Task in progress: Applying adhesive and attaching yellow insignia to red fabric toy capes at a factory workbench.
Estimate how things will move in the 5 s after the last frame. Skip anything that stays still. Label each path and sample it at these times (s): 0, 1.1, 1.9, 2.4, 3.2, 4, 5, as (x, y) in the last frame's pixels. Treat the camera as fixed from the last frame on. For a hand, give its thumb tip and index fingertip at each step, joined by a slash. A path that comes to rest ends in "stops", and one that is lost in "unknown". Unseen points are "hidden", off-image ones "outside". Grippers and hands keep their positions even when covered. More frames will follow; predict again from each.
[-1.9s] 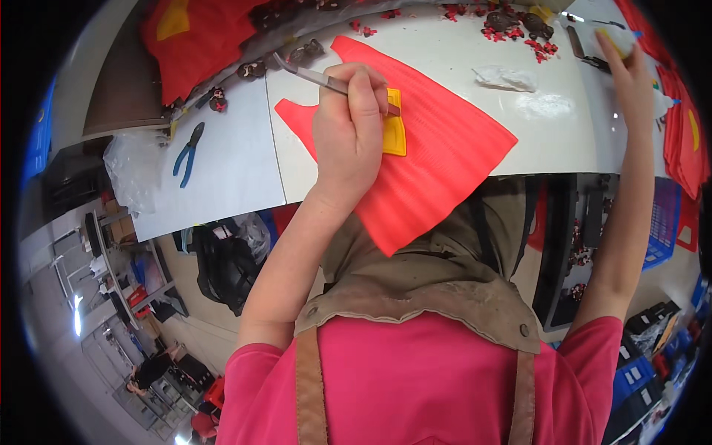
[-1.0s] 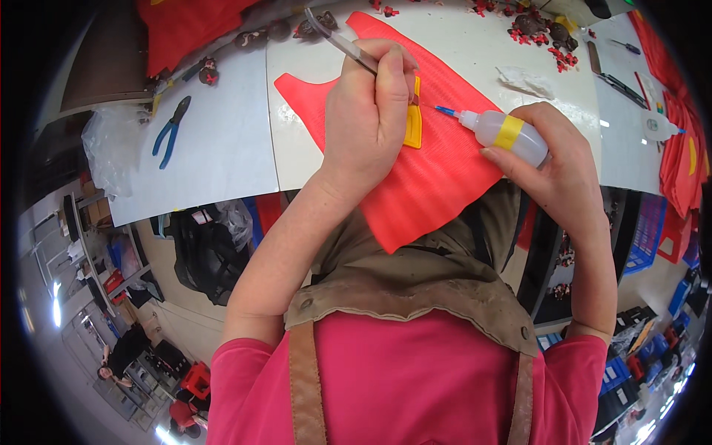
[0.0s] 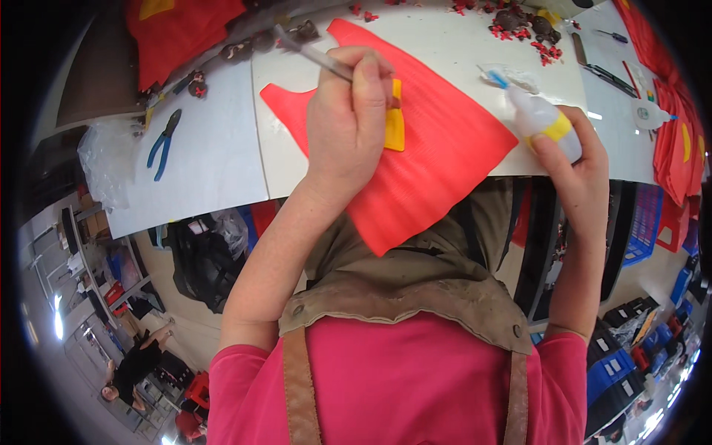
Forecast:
glue bottle with yellow band and blue tip: (544, 125) (605, 46) stops
curved metal tweezers: (334, 67) (317, 76) (323, 74) (325, 74) (327, 73) (336, 64) (338, 69)
crumpled white wipe: (512, 79) (512, 79) (392, 89) (397, 119) (400, 112) (398, 94) (401, 111)
left hand: (369, 66)/(379, 70) (354, 71)/(362, 74) (358, 69)/(369, 72) (361, 69)/(372, 73) (362, 70)/(370, 75) (374, 73)/(375, 71) (375, 73)/(375, 71)
right hand: (524, 144)/(534, 123) (587, 75)/(591, 58) (422, 107)/(415, 94) (432, 129)/(427, 118) (429, 121)/(417, 103) (438, 109)/(414, 89) (440, 139)/(409, 116)

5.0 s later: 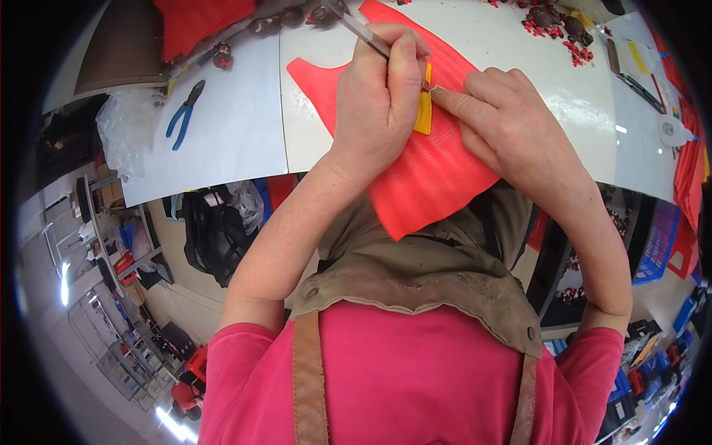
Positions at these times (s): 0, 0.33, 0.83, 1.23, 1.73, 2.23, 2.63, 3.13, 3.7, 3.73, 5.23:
red toy cape with yellow insignia: (426, 128) (426, 128) (426, 128) (426, 128) (426, 128) (420, 121) (426, 128) (433, 135) (408, 139) (407, 138) (386, 148)
curved metal tweezers: (374, 41) (372, 41) (372, 41) (364, 43) (363, 46) (269, 73) (286, 192) (295, 185) (262, 173) (258, 175) (212, 178)
crumpled white wipe: (435, 91) (450, 81) (436, 95) (446, 113) (522, 92) (578, 98) stops
left hand: (412, 49)/(411, 47) (407, 49)/(410, 47) (404, 44)/(411, 51) (403, 47)/(407, 48) (399, 45)/(406, 51) (300, 60)/(343, 55) (299, 182)/(312, 166) (312, 170)/(323, 151) (265, 171)/(301, 144) (262, 174)/(298, 144) (235, 217)/(274, 112)
right hand: (473, 125)/(443, 97) (477, 95)/(457, 79) (455, 94)/(450, 80) (471, 109)/(469, 95) (530, 93)/(539, 80) (494, 97)/(521, 85) (493, 110)/(524, 114) (530, 85)/(476, 73) (533, 82)/(483, 78) (532, 81)/(483, 78) (456, 101)/(425, 86)

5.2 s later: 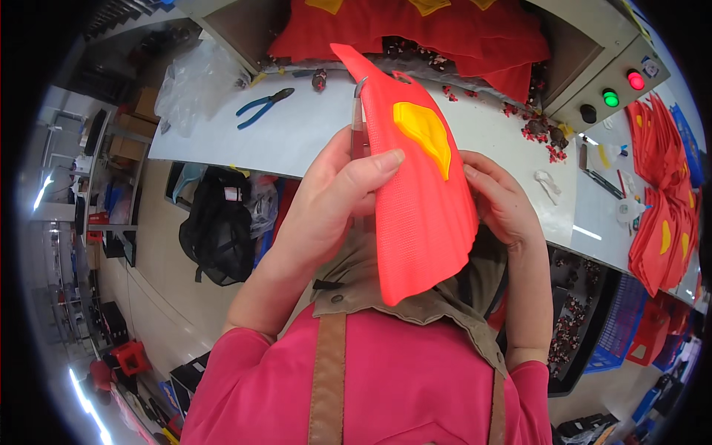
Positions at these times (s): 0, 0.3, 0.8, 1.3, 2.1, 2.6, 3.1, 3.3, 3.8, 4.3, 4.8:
red toy cape with yellow insignia: (421, 184) (420, 182) (417, 169) (425, 150) (427, 185) (425, 188) (429, 187) (439, 196) (489, 205) (676, 270) (658, 251)
curved metal tweezers: (357, 136) (353, 136) (349, 133) (340, 131) (371, 126) (377, 128) (376, 126) (381, 128) (426, 128) (400, 132) (405, 155)
left hand: (391, 148)/(392, 127) (379, 153)/(388, 132) (375, 146)/(379, 123) (364, 139)/(366, 130) (391, 136)/(392, 126) (397, 138)/(397, 128) (399, 134)/(397, 124) (408, 137)/(404, 130) (451, 143)/(442, 143) (408, 140)/(418, 132) (400, 156)/(406, 142)
right hand: (468, 168)/(450, 157) (465, 168)/(447, 160) (482, 159)/(469, 147) (474, 211)/(474, 196) (436, 247)/(442, 203) (432, 250)/(439, 205) (438, 249)/(441, 191) (458, 239)/(461, 184) (533, 228)/(518, 182) (669, 328)/(678, 313) (664, 257)/(671, 260)

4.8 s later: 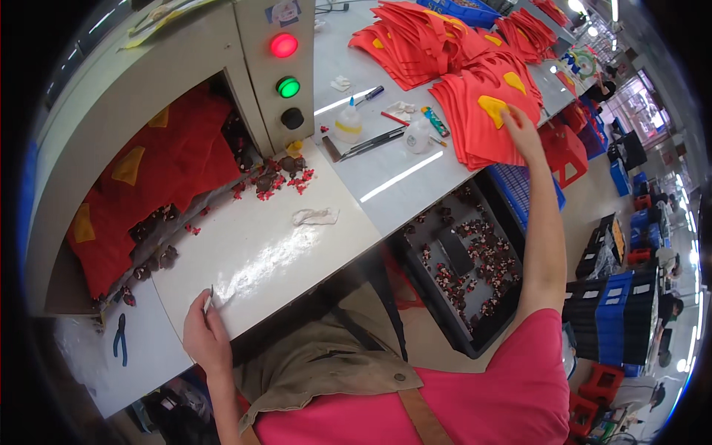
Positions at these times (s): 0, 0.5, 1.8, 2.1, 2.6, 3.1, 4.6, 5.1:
red toy cape with yellow insignia: (487, 120) (477, 111) (435, 151) (435, 151) (435, 151) (435, 151) hidden hidden
red toy cape with yellow insignia: (165, 170) (165, 170) (165, 170) (148, 159) (174, 256) (232, 322) stops
curved metal tweezers: (208, 303) (206, 305) (135, 401) (143, 339) (156, 334) (170, 329) (170, 350) (167, 344)
left hand: (205, 308)/(201, 293) (202, 310)/(199, 297) (140, 383)/(125, 364) (144, 331)/(143, 310) (146, 303)/(161, 275) (190, 324)/(193, 310) (203, 333)/(192, 313) (197, 329)/(189, 312)
right hand: (501, 114)/(511, 107) (476, 100)/(488, 93) (181, 173)/(194, 135) (172, 134)/(179, 135) (241, 249)/(230, 232) (250, 303)/(239, 287) (231, 302)/(232, 281) (235, 313)/(228, 283)

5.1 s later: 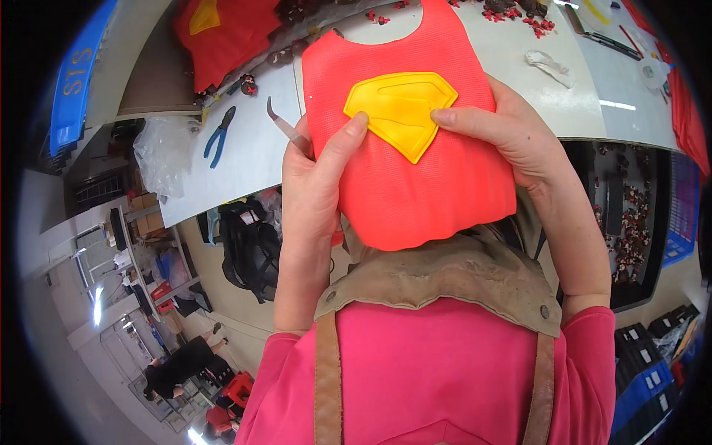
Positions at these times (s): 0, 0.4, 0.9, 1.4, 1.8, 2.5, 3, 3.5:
red toy cape with yellow insignia: (407, 136) (407, 136) (411, 142) (418, 141) (393, 130) (372, 125) (373, 125) (381, 131)
curved metal tweezers: (291, 132) (293, 134) (290, 124) (302, 121) (284, 117) (267, 101) (278, 91) (285, 91)
left hand: (356, 119)/(345, 100) (360, 120)/(348, 98) (332, 111)/(354, 102) (342, 113)/(367, 106) (323, 112)/(331, 96) (307, 100)/(308, 81) (314, 94)/(315, 71) (322, 100)/(322, 69)
right hand: (441, 113)/(426, 81) (440, 104)/(429, 82) (456, 119)/(423, 101) (456, 114)/(425, 95) (464, 82)/(432, 76) (435, 100)/(405, 91) (426, 118)/(403, 96) (432, 128)/(407, 117)

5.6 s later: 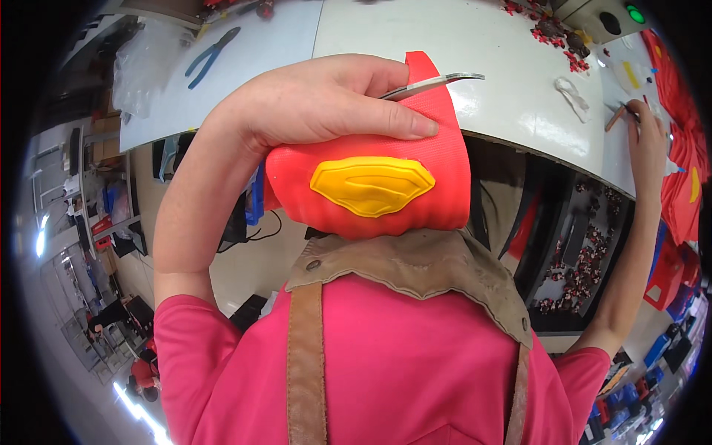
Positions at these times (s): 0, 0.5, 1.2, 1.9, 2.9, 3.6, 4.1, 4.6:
curved metal tweezers: (412, 89) (422, 88) (424, 90) (425, 91) (429, 94) (429, 97) (420, 81) (426, 83)
black craft knife: (636, 116) (486, 166) (482, 171) (484, 171) (498, 171) (485, 180) (512, 184) (479, 179)
left hand: (429, 133)/(428, 122) (443, 128)/(439, 121) (444, 129)/(440, 123) (449, 127)/(438, 125) (452, 127)/(450, 112) (438, 128)/(446, 104) (438, 118)/(441, 103) (445, 117)/(446, 106)
right hand: (634, 119)/(634, 101) (507, 176)/(492, 149) (497, 180)/(482, 155) (500, 179)/(487, 154) (507, 183)/(502, 152) (496, 194)/(484, 165) (511, 191)/(507, 162) (487, 193)/(475, 160)

